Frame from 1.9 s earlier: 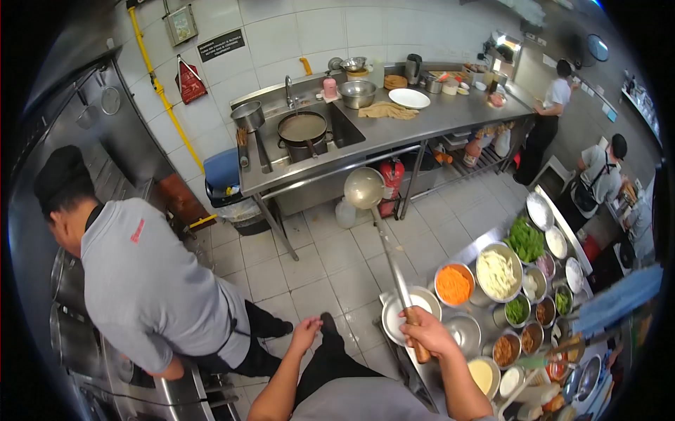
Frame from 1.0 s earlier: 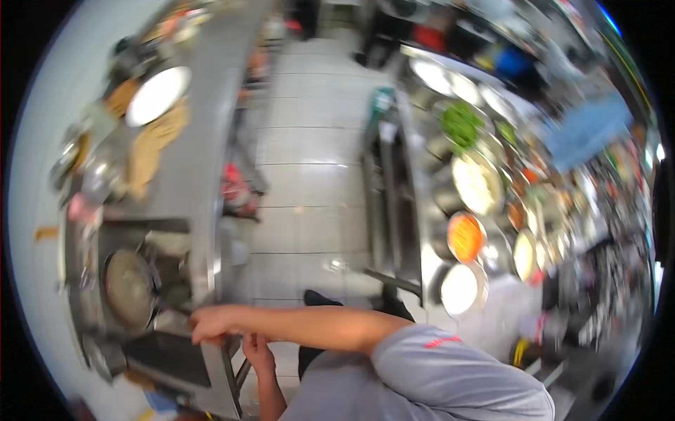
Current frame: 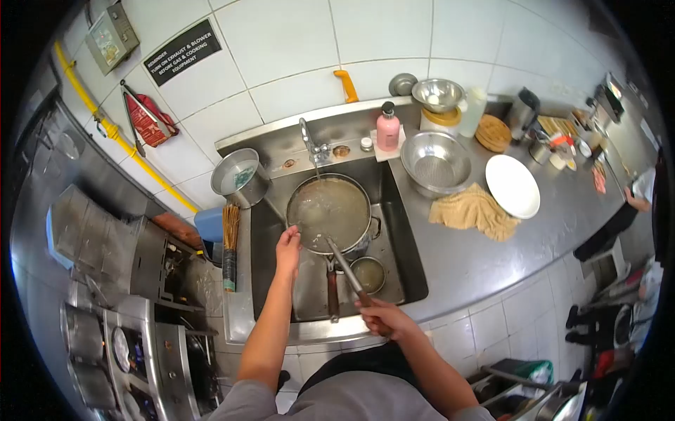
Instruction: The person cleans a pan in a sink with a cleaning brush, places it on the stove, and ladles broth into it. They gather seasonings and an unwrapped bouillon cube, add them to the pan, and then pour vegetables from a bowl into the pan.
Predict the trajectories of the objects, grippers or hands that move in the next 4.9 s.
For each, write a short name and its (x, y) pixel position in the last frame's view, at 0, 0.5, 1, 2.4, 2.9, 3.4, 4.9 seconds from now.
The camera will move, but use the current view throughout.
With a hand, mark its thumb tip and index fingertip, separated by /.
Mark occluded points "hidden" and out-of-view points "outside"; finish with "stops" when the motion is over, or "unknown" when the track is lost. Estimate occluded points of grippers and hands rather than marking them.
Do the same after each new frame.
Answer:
long metal ladle with wooden handle: (340, 258) (340, 215) (319, 187) (343, 223) (353, 224) (351, 223) (331, 220)
left hand: (297, 231)/(297, 227) (300, 178)/(308, 182) (343, 191)/(349, 197) (333, 202)/(331, 199) (338, 201)/(338, 195) (337, 199)/(333, 194) (297, 176)/(297, 176)
right hand: (364, 312)/(358, 307) (390, 284)/(379, 274) (376, 249)/(378, 237) (395, 290)/(392, 285) (391, 289)/(388, 286) (393, 292)/(386, 287) (384, 303)/(381, 293)

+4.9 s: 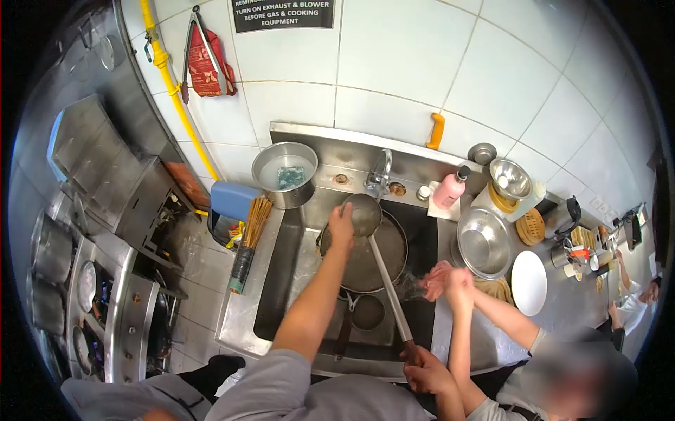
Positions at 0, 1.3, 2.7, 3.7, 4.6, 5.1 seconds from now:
long metal ladle with wooden handle: (385, 276) (414, 286) (512, 307) (509, 326) (529, 313) (543, 306)
bamboo cleaning brush: (250, 242) (250, 242) (324, 296) (478, 332) (542, 355) (555, 330)
tan cloth: (494, 290) (494, 290) (494, 290) (494, 290) (488, 307) (512, 315)
left hand: (353, 203)/(351, 200) (384, 201)/(384, 200) (326, 322)/(329, 320) (455, 374)/(469, 351) (509, 338)/(512, 334) (548, 325)/(551, 312)
right hand: (404, 367)/(402, 355) (414, 387)/(422, 375) (483, 356)/(496, 344) (459, 357)/(459, 348) (529, 371)/(533, 365) (549, 356)/(551, 348)

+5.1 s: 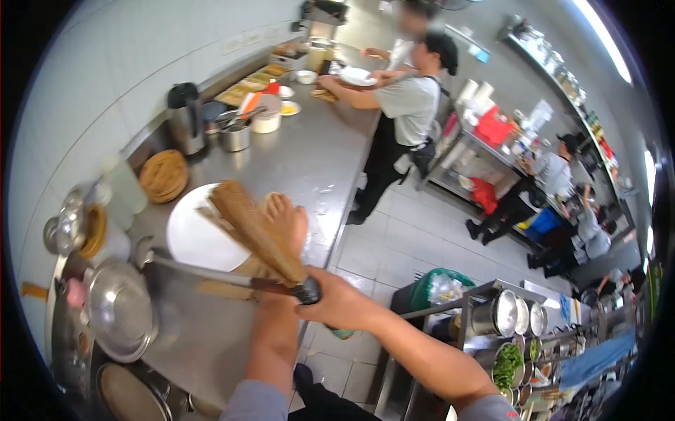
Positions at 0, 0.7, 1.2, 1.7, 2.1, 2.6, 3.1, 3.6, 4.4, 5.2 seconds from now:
long metal ladle with wooden handle: (206, 273) (215, 280) (217, 304) (231, 316) (206, 316) stops
frying pan with dark red handle: (132, 395) (132, 395) (132, 395) (132, 395) (134, 404) (131, 411) (130, 411) outside (132, 409) (133, 403)
bamboo cleaning brush: (272, 250) (288, 269) (295, 330) (295, 352) outside (137, 419) (144, 417) (147, 385) (141, 405) outside
tan cloth: (253, 258) (265, 325) (245, 359) (237, 379) stops
left hand: (298, 206)/(284, 193) (292, 360)/(296, 347) (272, 373)/(247, 352) outside outside outside outside outside outside outside
right hand: (298, 306)/(296, 279) (302, 318)/(302, 301) (298, 367)/(300, 353) (308, 390)/(307, 372) outside outside/(120, 408) outside/(129, 408) (172, 397)/(142, 380) (161, 414)/(139, 396) outside

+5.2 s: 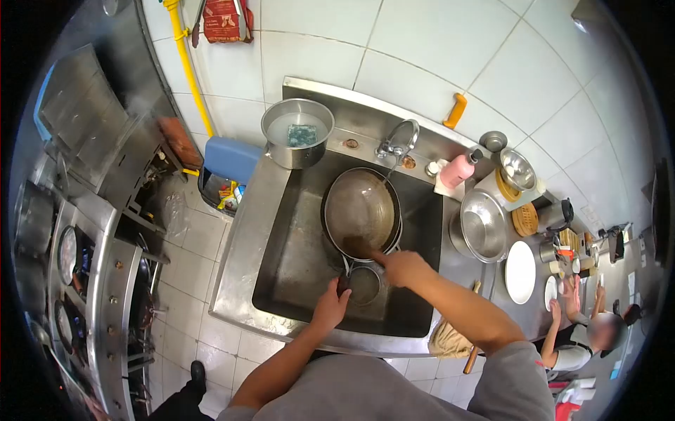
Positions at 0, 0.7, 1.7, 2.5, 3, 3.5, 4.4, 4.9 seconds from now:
bamboo cleaning brush: (367, 253) (370, 253) (384, 255) (401, 216) (402, 200) (355, 214) (430, 244) (463, 293)
left hand: (349, 288)/(339, 276) (346, 290)/(336, 276) (350, 287)/(349, 293) (349, 282)/(351, 290) (346, 279)/(347, 286) (345, 279)/(346, 288) (330, 275)/(331, 283) (370, 238)/(368, 238)
right hand: (391, 266)/(380, 250) (391, 262)/(384, 253) (406, 265)/(390, 242) (404, 232)/(405, 209) (411, 232)/(417, 206) (378, 238)/(376, 207) (442, 266)/(441, 239) (465, 327)/(479, 302)

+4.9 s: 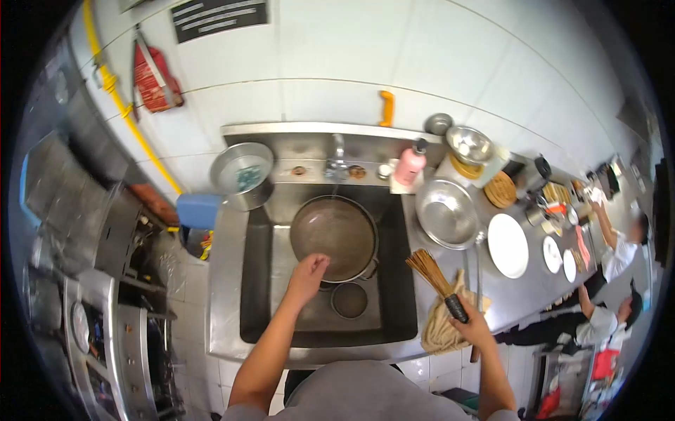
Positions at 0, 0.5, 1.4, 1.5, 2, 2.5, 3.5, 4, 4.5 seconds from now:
long metal ladle with wooden handle: (479, 279) (479, 277) (505, 265) (493, 261) (374, 293) (384, 281) (360, 256) (195, 338) (117, 397)
frying pan with dark red handle: (333, 239) (333, 239) (333, 239) (333, 239) (336, 238) (329, 237) (209, 274) outside outside
left hand: (324, 258)/(324, 258) (342, 161)/(347, 173) (327, 213)/(326, 211) (306, 236)/(305, 238) (301, 308)/(311, 314) (321, 314)/(320, 314) (286, 407)/(266, 398) outside unknown
right hand: (451, 320)/(458, 293) (475, 324)/(485, 312) (493, 321)/(498, 312) (483, 318)/(486, 310) (409, 337)/(402, 322) (401, 322)/(399, 300) (408, 312)/(399, 293) (292, 393)/(281, 382) unknown

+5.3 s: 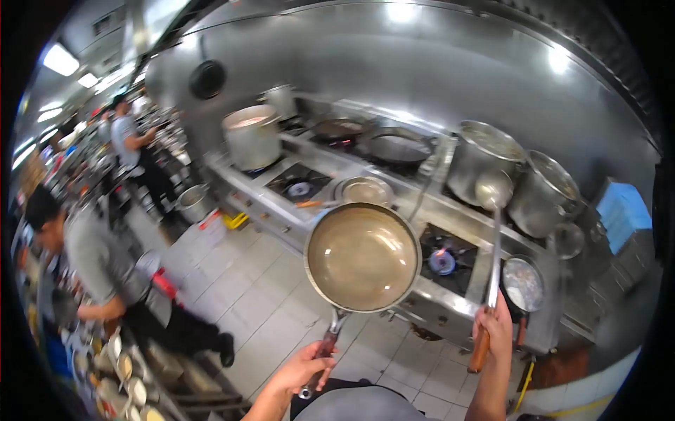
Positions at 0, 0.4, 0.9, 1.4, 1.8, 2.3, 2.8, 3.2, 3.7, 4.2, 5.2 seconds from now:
long metal ladle with wooden handle: (496, 263) (486, 153) (462, 130) (462, 114) (454, 114) (428, 152) (462, 131) (462, 120) (448, 117) (442, 158) (458, 113)
frying pan with dark red handle: (362, 258) (397, 176) (411, 139) (423, 135) (426, 134) (412, 130) (418, 127) stops
left hand: (333, 361)/(335, 351) (355, 239)/(359, 238) (387, 172)/(387, 175) (407, 165)/(403, 166) (411, 162)/(411, 164) (397, 158)/(395, 159) (405, 156)/(400, 157) (409, 155)/(403, 157) (406, 154)/(404, 154) (403, 159)/(398, 160) (406, 155)/(402, 156)
right hand: (479, 314)/(491, 282) (483, 173)/(486, 163) (461, 137)/(463, 140) (473, 106)/(473, 113) (469, 113)/(464, 121) (420, 170)/(429, 168) (458, 134)/(462, 139) (471, 110)/(471, 116) (459, 117)/(453, 124) (430, 183)/(449, 174) (471, 106)/(472, 113)

